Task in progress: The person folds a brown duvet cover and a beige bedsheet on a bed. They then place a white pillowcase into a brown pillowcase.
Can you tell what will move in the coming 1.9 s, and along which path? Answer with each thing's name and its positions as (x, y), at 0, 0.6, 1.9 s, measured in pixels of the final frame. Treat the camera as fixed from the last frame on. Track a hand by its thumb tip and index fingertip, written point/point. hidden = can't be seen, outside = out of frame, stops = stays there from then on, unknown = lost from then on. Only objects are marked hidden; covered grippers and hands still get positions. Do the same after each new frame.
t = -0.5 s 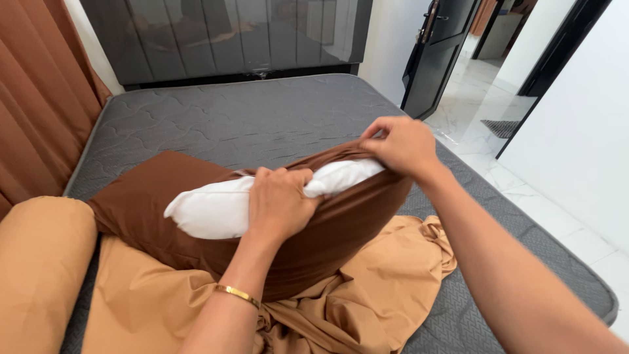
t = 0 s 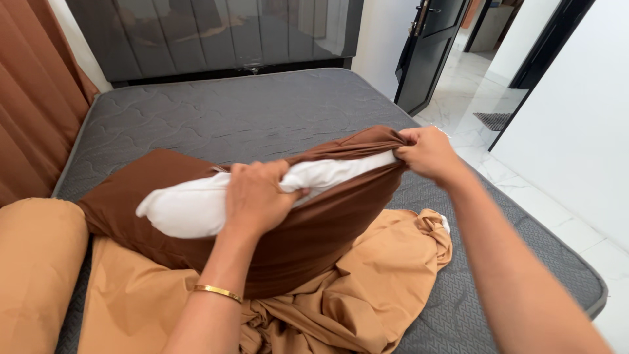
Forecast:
white pillow: (218, 204) (259, 219) (195, 228)
brown pillowcase: (310, 236) (336, 257) (276, 253)
left hand: (314, 191)/(288, 185) (378, 204)/(359, 165) (294, 156)/(277, 164)
right hand: (399, 153)/(388, 148) (376, 158)/(363, 162) (319, 195)/(319, 217)

